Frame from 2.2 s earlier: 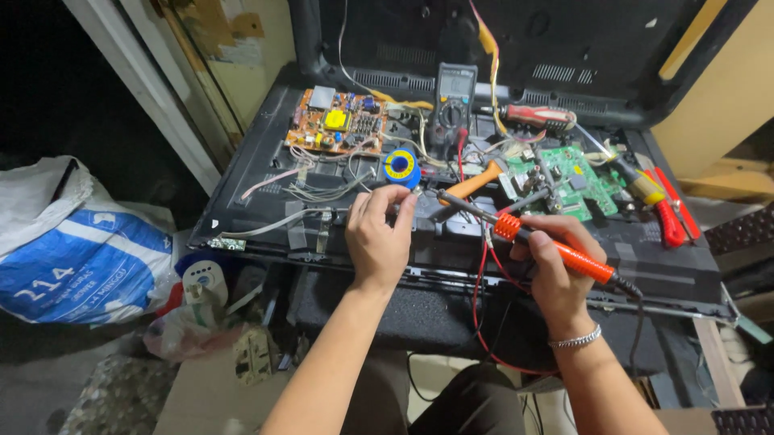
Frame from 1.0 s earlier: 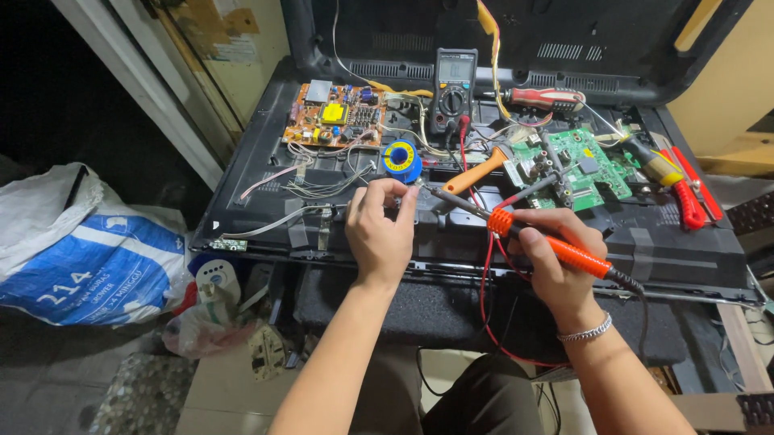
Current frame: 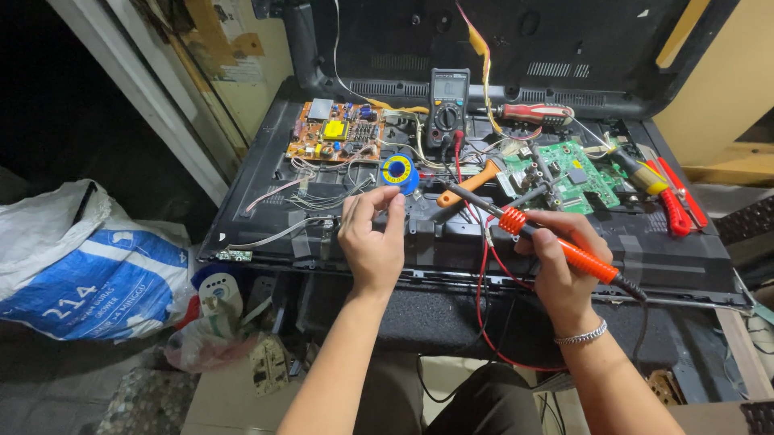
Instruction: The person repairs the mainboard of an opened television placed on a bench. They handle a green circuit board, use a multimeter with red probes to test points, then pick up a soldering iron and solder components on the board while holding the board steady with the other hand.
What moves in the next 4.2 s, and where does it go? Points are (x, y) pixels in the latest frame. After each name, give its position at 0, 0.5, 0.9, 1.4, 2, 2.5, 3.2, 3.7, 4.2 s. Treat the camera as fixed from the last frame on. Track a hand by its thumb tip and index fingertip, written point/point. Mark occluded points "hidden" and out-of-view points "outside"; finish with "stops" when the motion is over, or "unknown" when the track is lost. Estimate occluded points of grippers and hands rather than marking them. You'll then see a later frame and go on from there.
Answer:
left hand: (399, 196)/(393, 192) (399, 197)/(391, 190) (405, 204)/(405, 199) stops
right hand: (543, 228)/(535, 215) (541, 229)/(533, 216) (534, 231)/(527, 218) (520, 235)/(514, 221) (514, 236)/(510, 222) (512, 236)/(509, 222) (521, 232)/(517, 220) (509, 236)/(505, 221) (509, 236)/(505, 221)

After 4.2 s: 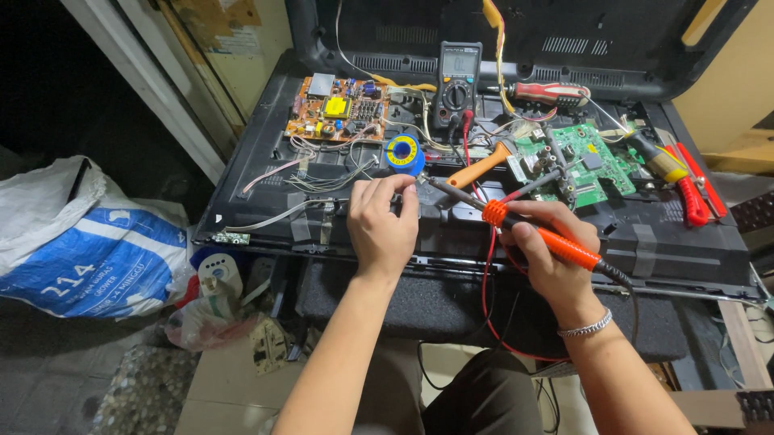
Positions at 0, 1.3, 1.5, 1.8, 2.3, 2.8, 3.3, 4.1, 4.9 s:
left hand: (411, 186)/(409, 183) (401, 185)/(398, 181) (400, 186)/(395, 182) (502, 166)/(502, 152) (626, 170)/(623, 169) (620, 168)/(618, 163) (625, 168)/(619, 167) stops
right hand: (519, 222)/(516, 206) (720, 214)/(684, 205) (761, 233)/(722, 223) (768, 253)/(729, 242) (769, 268)/(737, 257) (764, 265)/(731, 257) (757, 262)/(724, 255) stops

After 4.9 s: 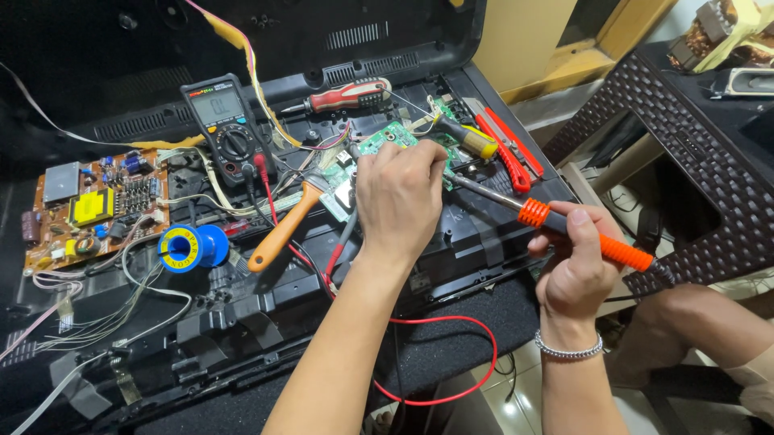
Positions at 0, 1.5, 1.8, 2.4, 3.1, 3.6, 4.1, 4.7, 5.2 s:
right hand: (584, 212)/(557, 210) (584, 212)/(559, 212) (583, 212)/(559, 211) (584, 212)/(560, 211) (585, 213)/(559, 211) (586, 213)/(560, 211) (586, 214)/(560, 212) (595, 215)/(566, 212) (616, 218)/(589, 214)

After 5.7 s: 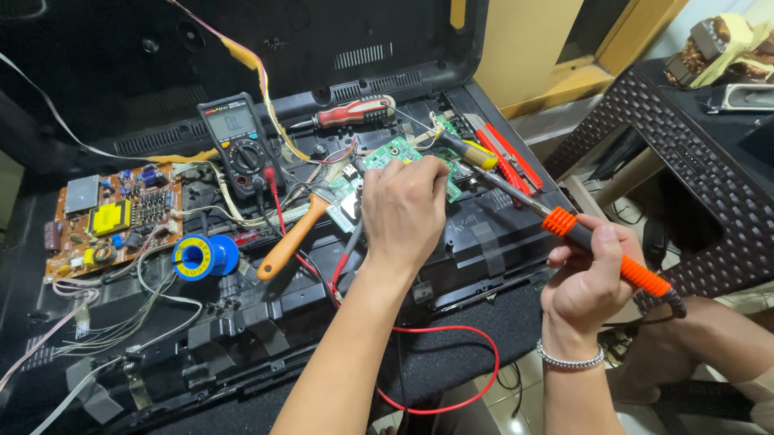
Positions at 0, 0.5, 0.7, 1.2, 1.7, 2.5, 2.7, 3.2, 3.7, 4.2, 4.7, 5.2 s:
green circuit board: (408, 160) (408, 160) (408, 160) (408, 160) (406, 167) (432, 165) (439, 163) (438, 171) (435, 174) (443, 177) (483, 174) (475, 184)
grey probe with black lead: hidden hidden hidden hidden hidden hidden (423, 186) (399, 159) (394, 164) (385, 109) (311, 187) (311, 187)
left hand: (445, 175)/(442, 179) (446, 178)/(442, 178) (447, 179)/(443, 176) (441, 177)/(440, 164) (438, 183)/(428, 183) (452, 223)/(407, 151) (454, 221)/(398, 143) (432, 179)/(388, 173) (423, 183)/(385, 180) (387, 149)/(386, 146) (460, 256)/(412, 189) (447, 233)/(442, 215)
right hand: (614, 229)/(589, 224) (611, 229)/(587, 223) (612, 230)/(588, 225) (610, 185)/(590, 175) (474, 165)/(483, 137) (471, 180)/(494, 136) (481, 174)/(511, 136) (484, 174)/(516, 146) (479, 176)/(515, 146) (491, 171)/(530, 143) (531, 166)/(589, 142) (500, 227)/(545, 211)

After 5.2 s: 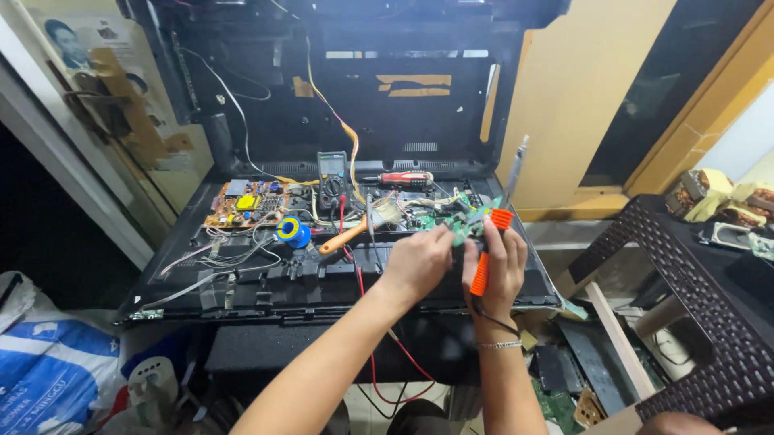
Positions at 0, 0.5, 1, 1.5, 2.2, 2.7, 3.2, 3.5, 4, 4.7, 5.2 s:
green circuit board: (469, 220) (431, 228) (431, 234) (426, 226) stops
left hand: (449, 251)/(448, 238) (392, 229)/(411, 219) (415, 244)/(422, 236) (417, 243)/(421, 238) stops
right hand: (477, 241)/(494, 224) (512, 271)/(545, 255) (489, 275)/(507, 255) (474, 273)/(490, 254) (501, 288)/(517, 273) (529, 305)/(528, 299) (519, 304)/(516, 299) stops

